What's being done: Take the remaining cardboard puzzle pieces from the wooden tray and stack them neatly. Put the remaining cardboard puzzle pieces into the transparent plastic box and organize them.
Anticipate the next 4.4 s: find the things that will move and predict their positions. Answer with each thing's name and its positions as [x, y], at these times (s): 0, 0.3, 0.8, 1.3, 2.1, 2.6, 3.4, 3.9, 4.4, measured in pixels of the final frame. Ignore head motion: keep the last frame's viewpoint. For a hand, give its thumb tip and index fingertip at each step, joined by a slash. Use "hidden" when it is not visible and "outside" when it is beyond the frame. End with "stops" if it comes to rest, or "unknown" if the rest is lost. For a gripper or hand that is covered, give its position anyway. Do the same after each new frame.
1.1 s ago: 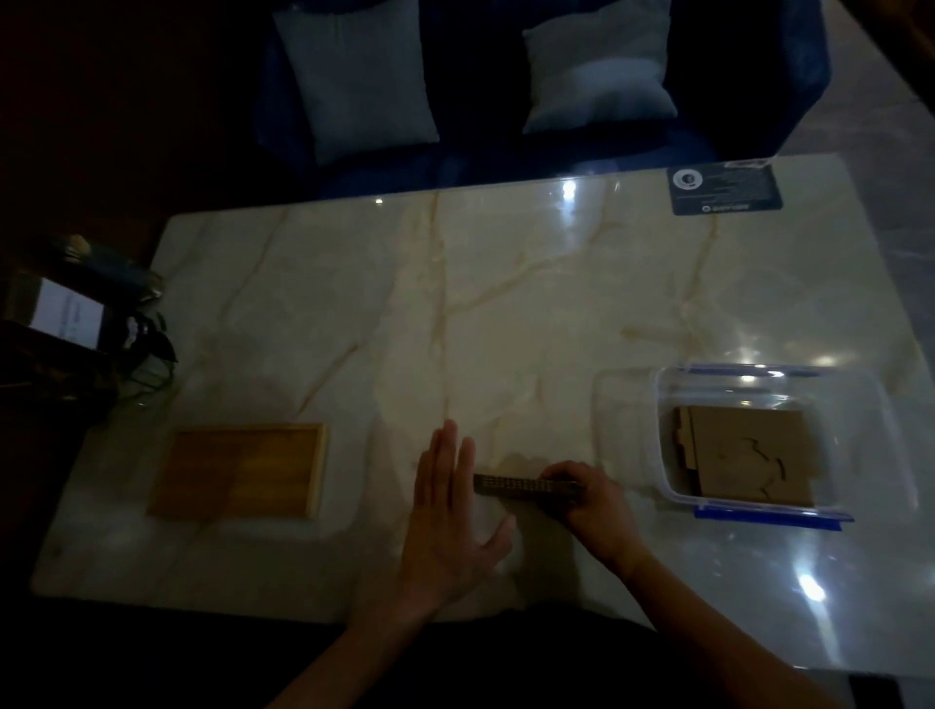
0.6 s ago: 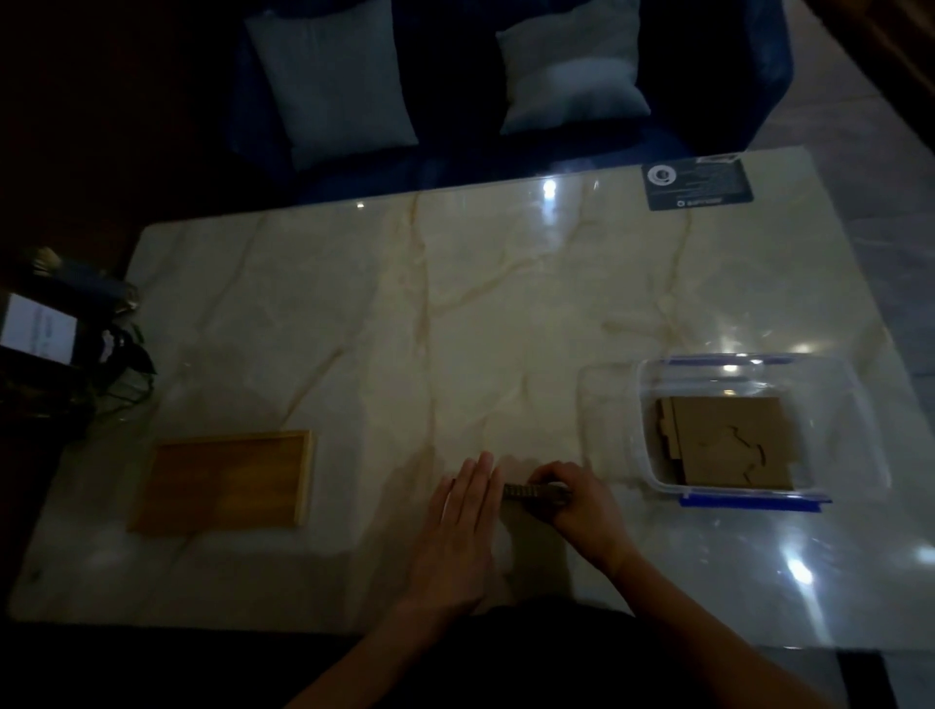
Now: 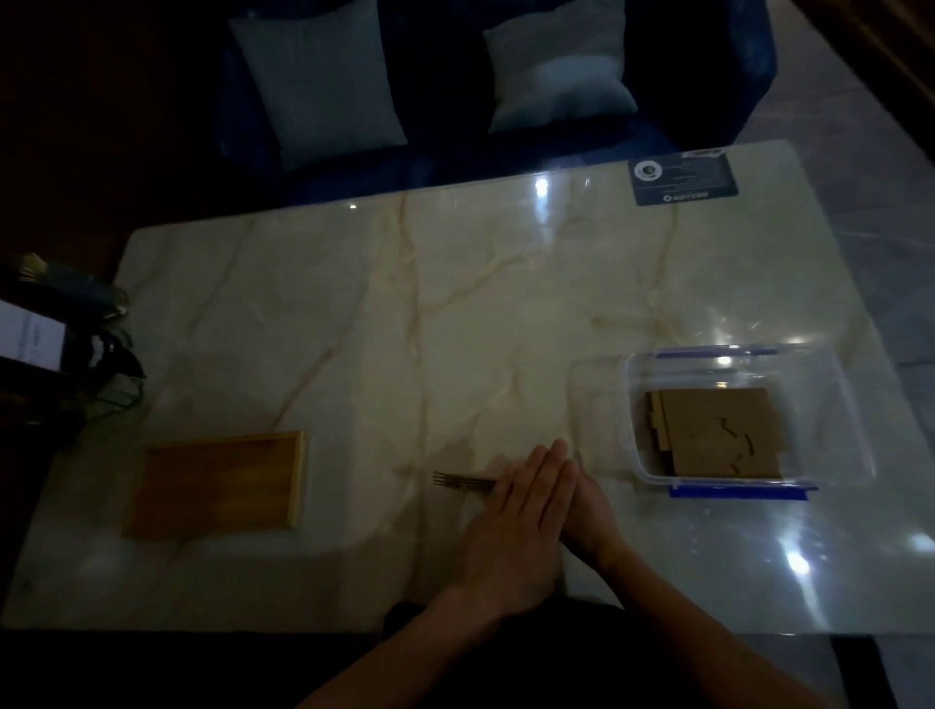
stack of brown cardboard puzzle pieces: [489, 485] [483, 485] [496, 485] [505, 487] [508, 485] [507, 484] [497, 588] [556, 572] [698, 516]
left hand: [547, 537]/[560, 457] [535, 536]/[547, 458] [446, 515]/[414, 447] [467, 498]/[469, 475] [469, 498]/[469, 483] [466, 496]/[462, 479] [450, 594]/[457, 574] [504, 568]/[502, 560] [635, 521]/[619, 498]
right hand: [533, 488]/[531, 467] [526, 499]/[528, 476] [529, 505]/[526, 488] [535, 503]/[537, 480] [541, 502]/[541, 483] [536, 499]/[544, 484] [537, 594]/[548, 577] [612, 587]/[612, 573] [761, 521]/[758, 507]

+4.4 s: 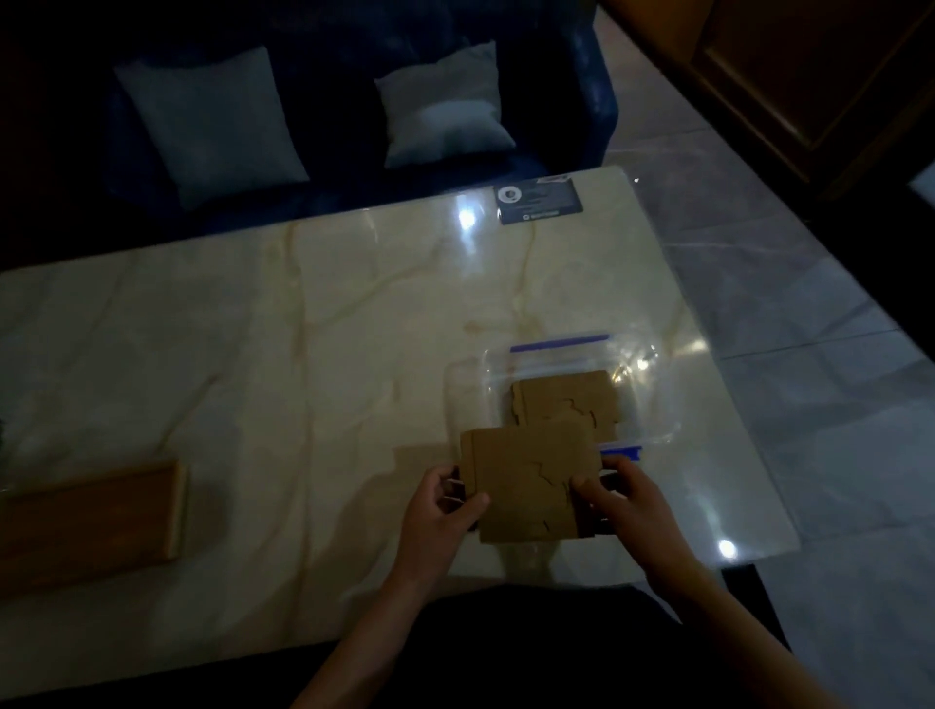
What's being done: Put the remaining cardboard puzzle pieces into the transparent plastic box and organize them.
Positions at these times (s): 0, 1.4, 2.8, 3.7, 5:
stack of brown cardboard puzzle pieces: [532, 481] [569, 410] [570, 408] [572, 417] [581, 410]
left hand: [482, 495]/[468, 476] [532, 412]/[518, 416] [546, 394]/[515, 372] [560, 407]/[543, 378] [569, 397]/[557, 354]
right hand: [577, 476]/[578, 466] [602, 397]/[613, 407] [587, 404]/[605, 358] [581, 446]/[596, 401] [591, 430]/[596, 391]

